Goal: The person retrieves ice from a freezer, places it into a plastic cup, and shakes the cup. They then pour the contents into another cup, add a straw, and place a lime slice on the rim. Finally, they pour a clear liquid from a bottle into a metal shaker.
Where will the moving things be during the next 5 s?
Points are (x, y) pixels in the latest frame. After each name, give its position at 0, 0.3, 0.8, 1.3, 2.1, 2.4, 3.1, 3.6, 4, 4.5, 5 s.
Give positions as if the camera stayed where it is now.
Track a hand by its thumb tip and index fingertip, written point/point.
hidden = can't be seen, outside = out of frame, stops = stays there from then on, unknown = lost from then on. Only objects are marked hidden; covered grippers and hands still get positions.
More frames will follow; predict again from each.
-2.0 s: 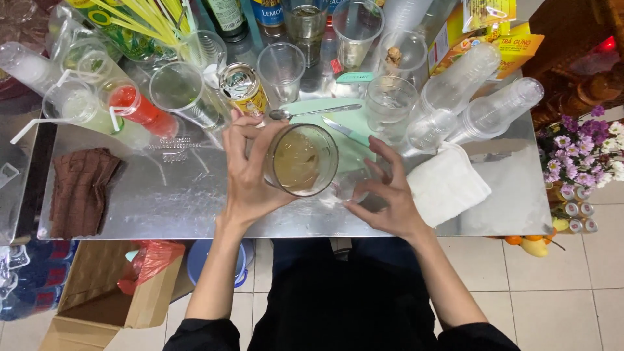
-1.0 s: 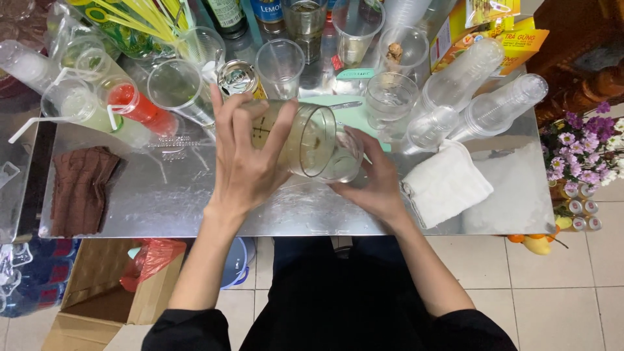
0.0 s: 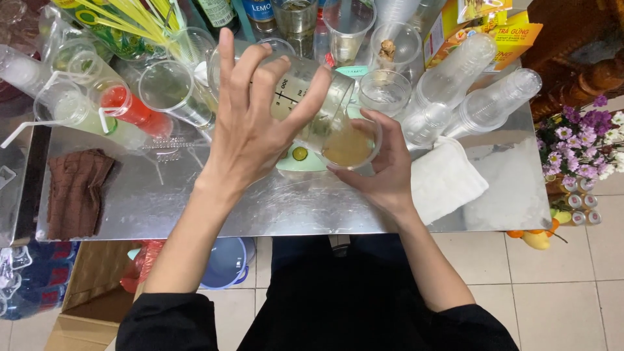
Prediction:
clear measuring shaker cup: (288, 96) (294, 95) (325, 83) (376, 72) (333, 83) (317, 117) (265, 143) (221, 181) (197, 196) (243, 169) (330, 116)
clear plastic serving cup: (351, 142) (357, 142) (357, 150) (371, 164) (364, 152) (354, 170) (352, 175) stops
metal spoon: (321, 106) (321, 106) (321, 106) (321, 106) (321, 106) (321, 106) (321, 106) (290, 107) (289, 113) (340, 52) (386, 148)
left hand: (282, 75)/(324, 70) (286, 71)/(338, 71) (357, 79)/(392, 86) (415, 111)/(441, 101) (344, 108)/(338, 24) (332, 129)/(322, 76) (289, 151)/(250, 105) (247, 193)/(188, 155) (228, 206)/(165, 174) (266, 182)/(214, 138) (300, 127)/(345, 110)
right hand: (330, 169)/(364, 114) (334, 168)/(370, 114) (336, 165)/(374, 123) (339, 160)/(370, 146) (341, 177)/(379, 124) (345, 193)/(367, 149) (408, 151)/(408, 137) (332, 117)/(331, 119) (334, 105)/(327, 110) (408, 92)/(412, 82) (388, 150)/(370, 144)

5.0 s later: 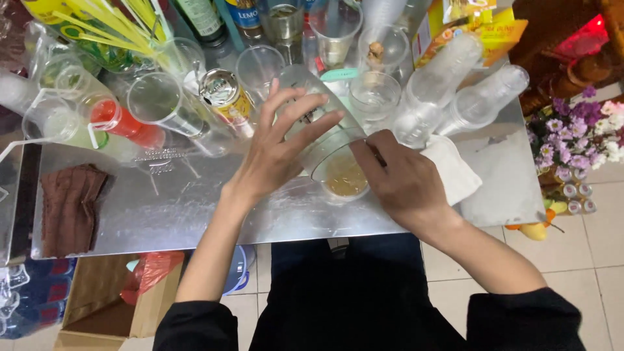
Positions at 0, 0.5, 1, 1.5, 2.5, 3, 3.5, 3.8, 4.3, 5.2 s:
clear measuring shaker cup: (320, 122) (332, 112) (334, 116) (328, 122) (324, 127) (279, 170) (203, 150) (214, 141) (222, 138) (222, 138)
clear plastic serving cup: (345, 177) (345, 177) (345, 177) (345, 177) (345, 177) (345, 177) (345, 177) (345, 177) (344, 178) (286, 208)
metal spoon: (375, 153) (378, 173) (375, 169) (349, 135) (399, 188) (309, 164) (205, 123) stops
left hand: (291, 133)/(335, 116) (347, 129)/(366, 131) (333, 130)/(366, 126) (312, 128)/(353, 118) (336, 120)/(355, 117) (295, 193)/(261, 142) (240, 162)/(173, 138) (250, 148)/(183, 127) (262, 161)/(181, 150) (309, 214)/(260, 190)
right hand: (379, 153)/(361, 147) (407, 192)/(405, 189) (399, 190)/(405, 190) (377, 145)/(358, 147) (428, 214)/(431, 220) (324, 170)/(315, 152) (403, 145)/(409, 102) (355, 206)/(373, 128) (330, 206)/(364, 145) (283, 248)/(289, 178)

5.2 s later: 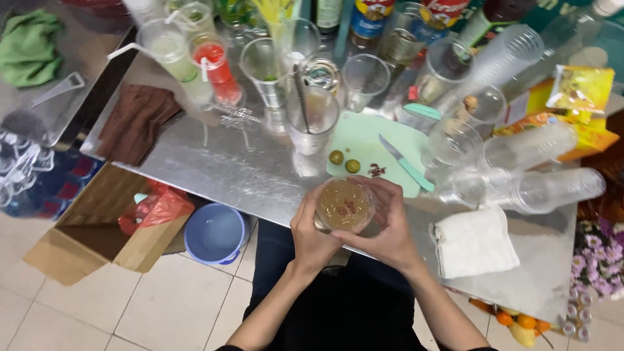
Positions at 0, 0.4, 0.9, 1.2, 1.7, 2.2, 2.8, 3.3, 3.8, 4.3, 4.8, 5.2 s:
clear plastic serving cup: (344, 207) (292, 188) (247, 143) (233, 135) (224, 133) (230, 120) (242, 43) outside outside (212, 30) (226, 39) (233, 35)
yellow drinking straw: hidden hidden hidden hidden (210, 88) (256, 120) (292, 9) outside outside (223, 25) (228, 31) (231, 23)
plastic cup of red drink with white straw: (215, 66) (215, 66) (215, 66) (215, 66) (215, 66) (215, 66) (215, 66) (216, 64) (215, 73) (204, 89) (206, 82) (210, 75)
left hand: (363, 221)/(329, 180) (314, 197)/(271, 161) (267, 146)/(220, 119) (251, 137)/(208, 109) (240, 140)/(194, 104) (251, 129)/(192, 93) (243, 109)/(185, 76) (201, 67)/(208, 78) (203, 78)/(204, 84) (188, 93)/(192, 102) (193, 86)/(197, 95) (198, 79)/(202, 89)
right hand: (332, 241)/(367, 181) (342, 46)/(343, 36) outside unknown

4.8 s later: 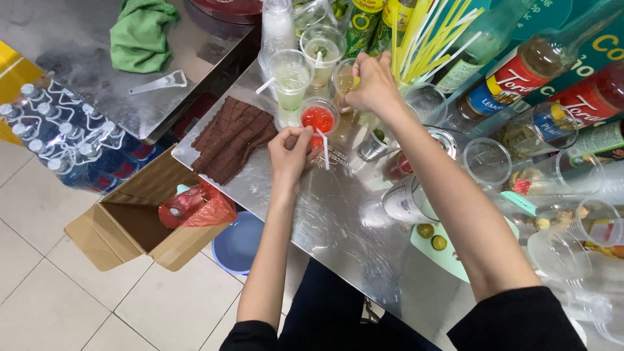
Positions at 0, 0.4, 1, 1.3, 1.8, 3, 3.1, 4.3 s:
clear plastic serving cup: (348, 83) (352, 78) (358, 79) (365, 78) stops
plastic cup of red drink with white straw: (318, 121) (324, 115) (328, 108) stops
white folded cloth: hidden hidden hidden hidden outside (526, 347) (508, 344) (512, 349)
left hand: (311, 127)/(313, 136) (317, 120)/(319, 131) (321, 110)/(322, 118) (308, 140)/(306, 141) (405, 247)/(401, 242) (490, 331)/(521, 329) (488, 342)/(516, 326) (440, 260)/(441, 247)
right hand: (339, 107)/(354, 81) (338, 97)/(357, 72) (370, 101)/(368, 64) (433, 104)/(437, 103) outside outside/(562, 329) (526, 347)/(550, 320) (515, 277)/(521, 267)

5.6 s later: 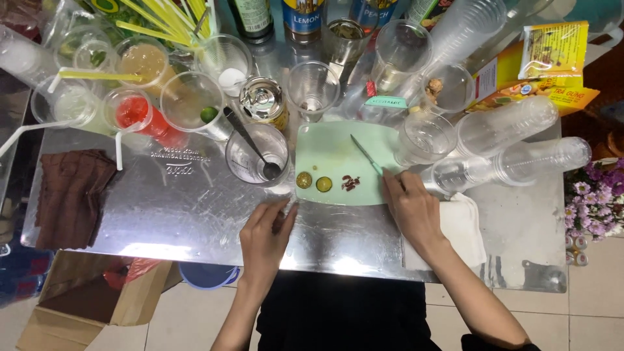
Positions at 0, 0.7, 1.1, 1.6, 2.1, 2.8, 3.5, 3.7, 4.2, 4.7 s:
small lime slice: (324, 183) (322, 184) (321, 188) (324, 187) (205, 124) (110, 83) (106, 79) (107, 78) (121, 77) (119, 77)
left hand: (296, 210)/(288, 200) (303, 201)/(290, 183) (297, 209)/(288, 197) (254, 220)/(245, 210) (170, 195)/(167, 190) (88, 167)/(87, 162) (116, 91)/(111, 88) stops
right hand: (388, 181)/(388, 174) (326, 199)/(329, 181) (324, 200)/(327, 184) (330, 193)/(332, 184) (216, 121)/(209, 106) (109, 65)/(112, 79) (108, 62)/(93, 76) (119, 67)/(100, 73) (130, 62)/(126, 56) (134, 70)/(117, 57)

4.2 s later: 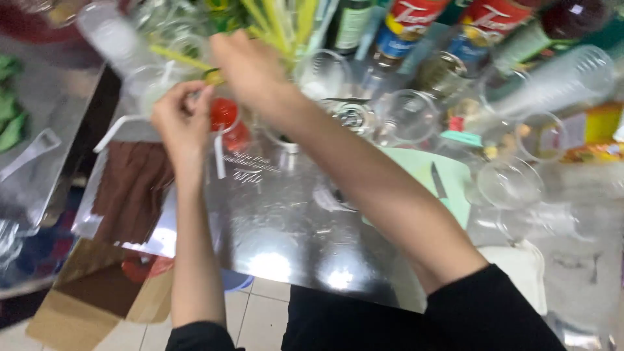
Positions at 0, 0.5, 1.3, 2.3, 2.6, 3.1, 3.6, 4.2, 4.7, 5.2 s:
white folded cloth: (517, 273) (517, 273) (517, 273) (517, 273) (517, 273) (517, 273) (517, 273) (517, 273) (517, 273) (503, 272)
left hand: (209, 88)/(207, 87) (208, 89)/(207, 89) (208, 84)/(205, 86) (207, 84)/(204, 82) (211, 84)/(207, 84) (209, 81)/(207, 82) (210, 83)/(205, 79) (206, 106)/(197, 93) (467, 328)/(474, 292) (472, 271)/(475, 282)
right hand: (227, 64)/(224, 57) (224, 71)/(212, 56) (227, 56)/(226, 49) (230, 60)/(225, 70) (229, 50)/(222, 60) (229, 52)/(223, 62) (226, 48)/(225, 63) (265, 69)/(249, 69) (538, 254)/(536, 256) (513, 285)/(509, 270)

